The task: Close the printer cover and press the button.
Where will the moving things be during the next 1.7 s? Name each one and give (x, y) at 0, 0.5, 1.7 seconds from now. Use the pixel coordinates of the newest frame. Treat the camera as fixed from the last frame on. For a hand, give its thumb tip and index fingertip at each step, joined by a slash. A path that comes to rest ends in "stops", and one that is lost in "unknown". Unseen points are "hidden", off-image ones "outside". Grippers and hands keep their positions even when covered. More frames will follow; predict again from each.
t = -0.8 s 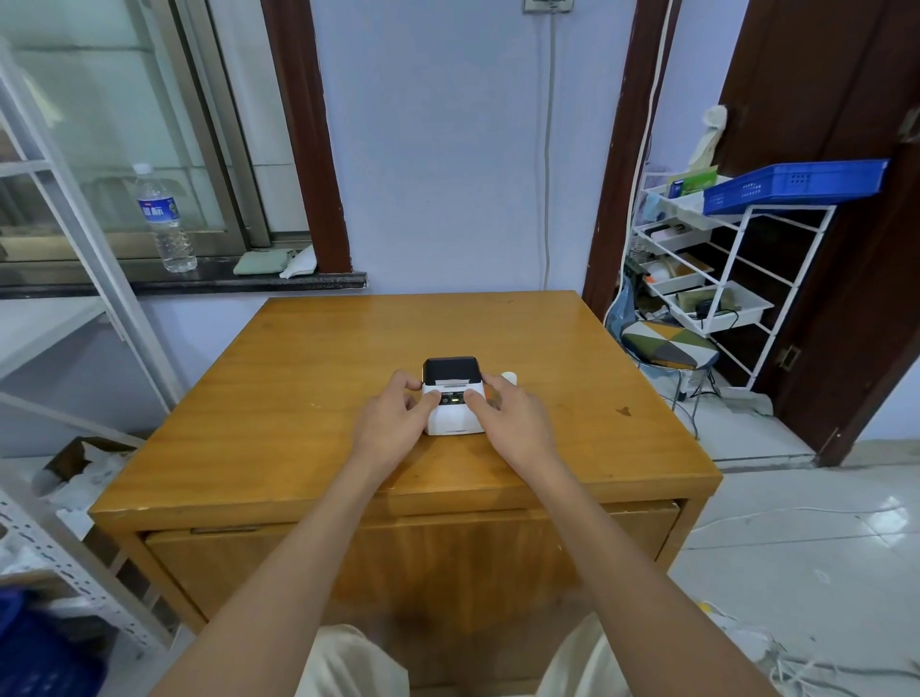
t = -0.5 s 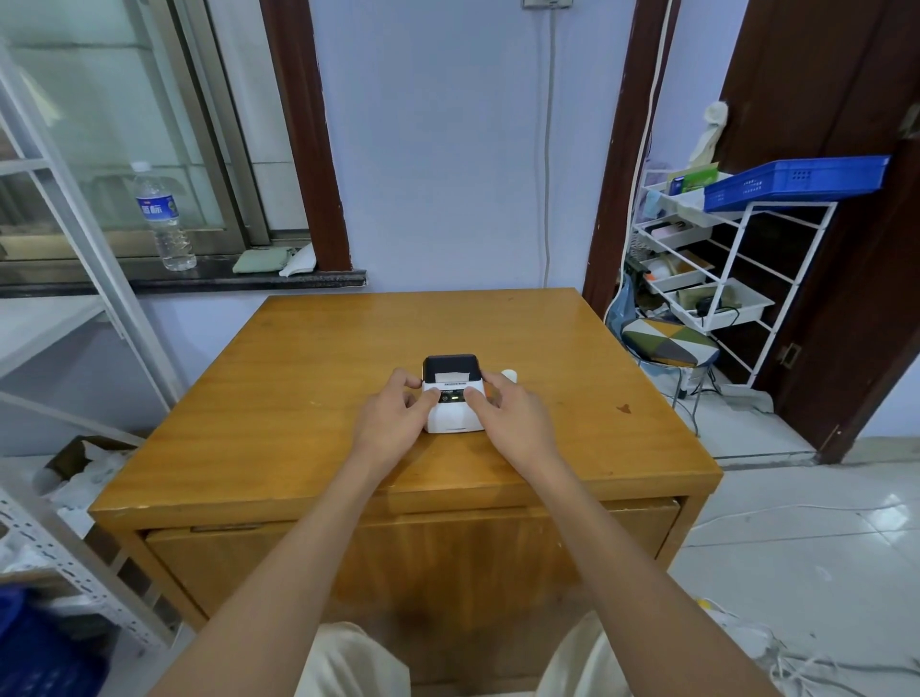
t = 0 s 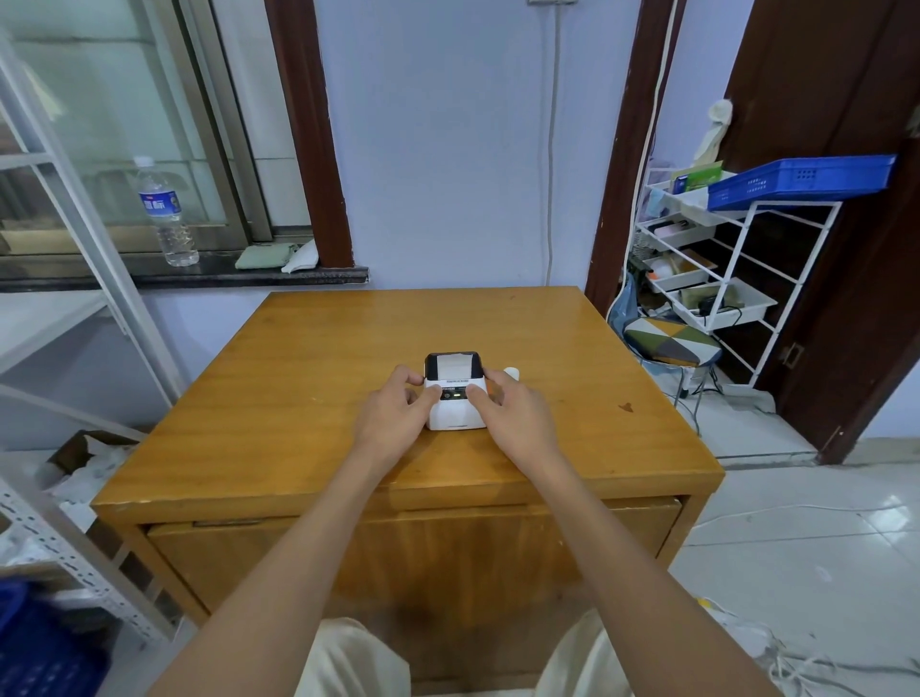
left hand: (433, 383)/(423, 387) (433, 385)/(423, 387) (468, 417)/(426, 387)

